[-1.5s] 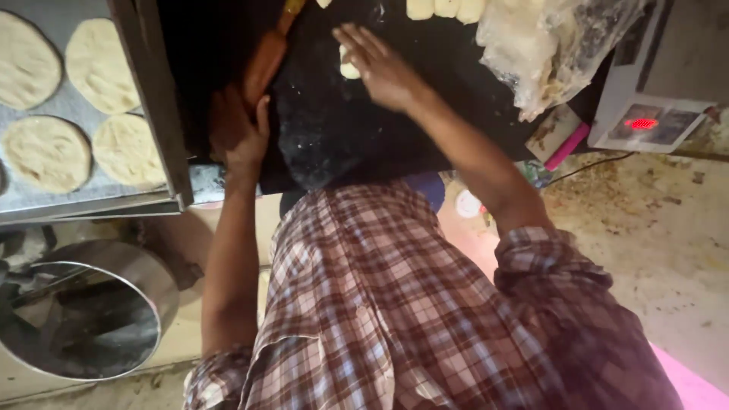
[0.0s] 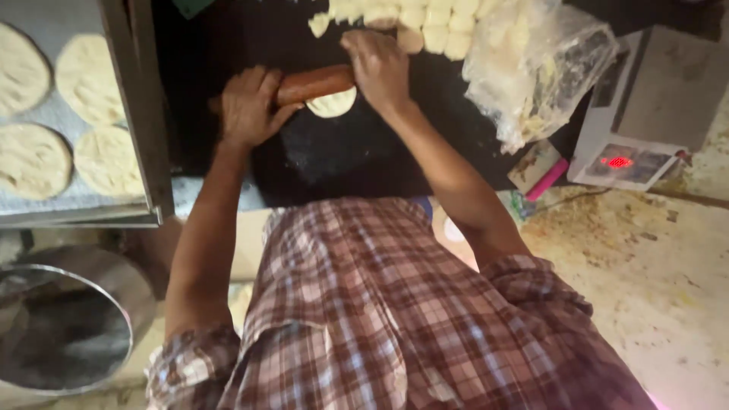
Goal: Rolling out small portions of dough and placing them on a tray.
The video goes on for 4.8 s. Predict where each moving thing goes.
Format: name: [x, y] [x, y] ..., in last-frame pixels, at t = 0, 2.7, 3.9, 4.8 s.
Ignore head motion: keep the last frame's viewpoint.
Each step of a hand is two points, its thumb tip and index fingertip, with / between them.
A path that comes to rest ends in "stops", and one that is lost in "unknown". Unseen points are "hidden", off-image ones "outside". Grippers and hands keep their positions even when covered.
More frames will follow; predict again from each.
wooden rolling pin: [310, 84] [287, 74] [287, 70] [307, 67]
dough portion: hidden hidden [345, 87] [329, 99]
left hand: [295, 102]/[271, 72] [284, 101]/[253, 82] [286, 102]/[257, 82] [301, 80]/[278, 51]

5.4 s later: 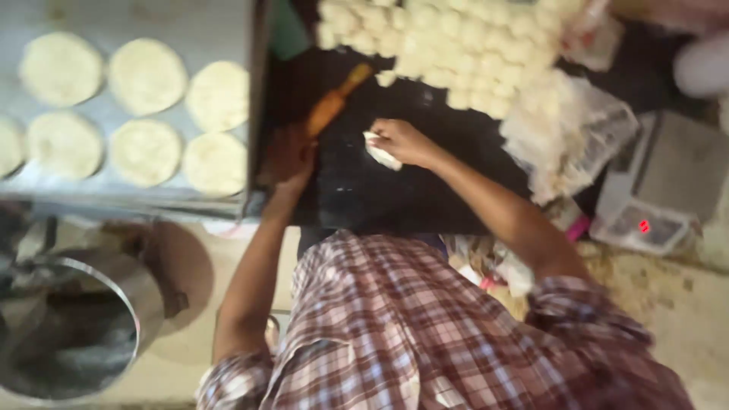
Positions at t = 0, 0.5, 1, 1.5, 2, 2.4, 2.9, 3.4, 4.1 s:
wooden rolling pin: [325, 112] [365, 91] [377, 94] [341, 116] [351, 117] [343, 106] [348, 116] [351, 117] [408, 134]
dough portion: [383, 150] outside [31, 60] stops
dough portion: hidden hidden hidden hidden [473, 114] [451, 81] [445, 101] [451, 123] [472, 133]
left hand: [315, 143]/[297, 123] [294, 135]/[281, 126] [293, 131]/[268, 115] [334, 148]/[314, 128] [340, 144]/[320, 124] [335, 141]/[311, 124] [338, 147]/[320, 125] [341, 151]/[322, 127] [392, 150]/[377, 127]
right hand: [366, 140]/[368, 133] outside [6, 42]/outside [463, 107]/[475, 90] [440, 133]/[444, 109] [431, 91]/[416, 77] [428, 113]/[412, 96] [425, 125]/[412, 105] [436, 113]/[437, 113]

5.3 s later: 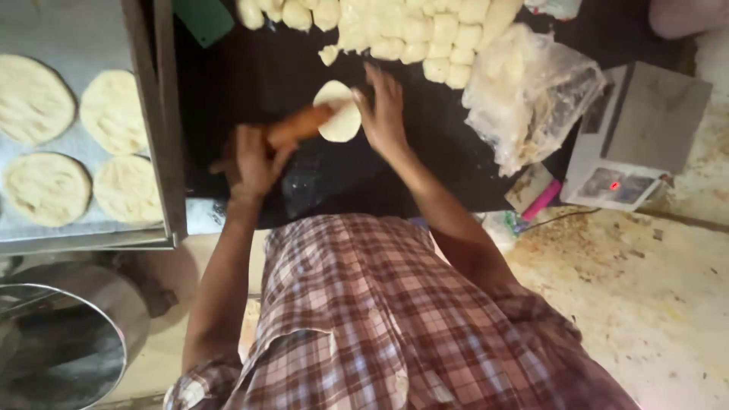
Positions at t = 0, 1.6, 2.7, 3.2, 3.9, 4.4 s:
wooden rolling pin: [296, 126] [284, 115] [292, 101] [295, 100] [318, 107] [319, 95]
dough portion: hidden hidden [355, 80] [353, 97] [18, 20] [18, 20]
left hand: [296, 149]/[268, 130] [278, 138]/[252, 122] [291, 124]/[261, 121] [293, 125]/[262, 120] [315, 123]/[291, 102] [309, 89]/[283, 79]

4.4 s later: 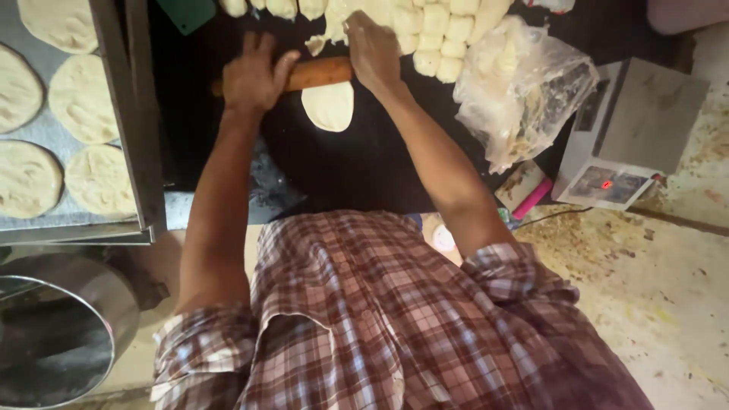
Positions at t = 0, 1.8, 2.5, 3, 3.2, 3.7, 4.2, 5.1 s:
wooden rolling pin: [312, 74] [253, 102] [240, 82] [249, 87] [252, 93] [246, 118] [253, 118] [278, 121]
dough portion: hidden hidden [338, 69] [331, 92] [325, 75] [318, 131] [322, 124] [352, 128]
left hand: [301, 66]/[273, 55] [246, 121]/[223, 99] [239, 114]/[208, 94] [248, 116]/[214, 94] [243, 122]/[207, 102] [238, 150]/[211, 127] [247, 153]/[221, 129] [266, 156]/[242, 134]

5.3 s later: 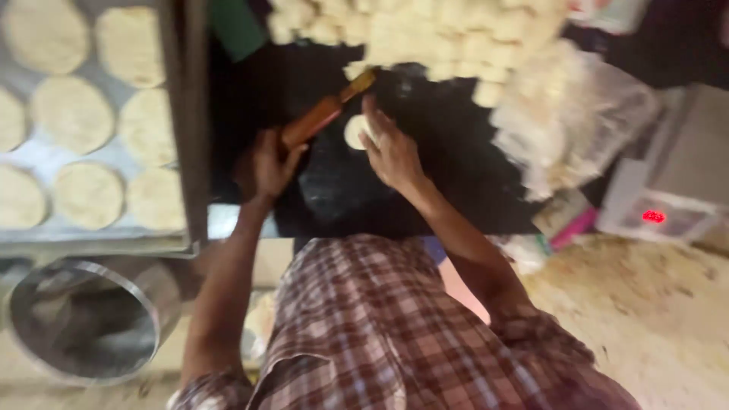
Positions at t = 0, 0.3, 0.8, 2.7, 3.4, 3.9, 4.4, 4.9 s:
wooden rolling pin: [311, 122] [358, 145] [361, 129] [319, 122] [312, 102] [320, 106] [324, 107] [355, 115]
dough portion: [360, 132] [375, 131] stops
dough portion: hidden hidden hidden hidden [404, 77] [387, 96] [384, 108] [372, 115]
left hand: [309, 148]/[287, 132] [347, 160]/[333, 126] [355, 140]/[335, 109] [317, 137]/[306, 121] [307, 128]/[282, 110] [318, 131]/[290, 114] [319, 130]/[294, 116] [342, 136]/[325, 113]
right hand: [360, 139]/[370, 109] [399, 122]/[399, 118] [403, 97]/[405, 91] unknown

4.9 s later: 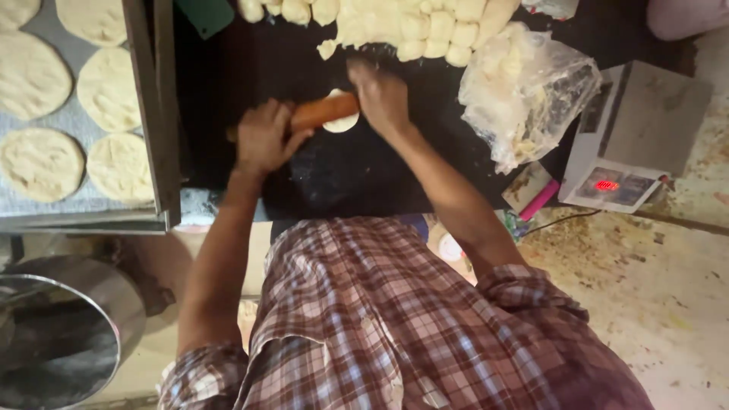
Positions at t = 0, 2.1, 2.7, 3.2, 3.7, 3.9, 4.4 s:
wooden rolling pin: [321, 112] [300, 77] [272, 108] [270, 93] [264, 91] [269, 93] [287, 100]
dough portion: hidden hidden hidden [344, 97] [335, 71] [325, 94] [330, 118]
left hand: [307, 134]/[288, 109] [240, 126]/[224, 101] [262, 128]/[236, 100] [266, 121]/[236, 99] [263, 120]/[233, 98] [261, 120]/[233, 97] [276, 116]/[253, 95]
right hand: [354, 79]/[349, 68] outside outside [348, 101]/[350, 67] [347, 81]/[335, 61] [339, 97]/[317, 73] [314, 126]/[321, 102]

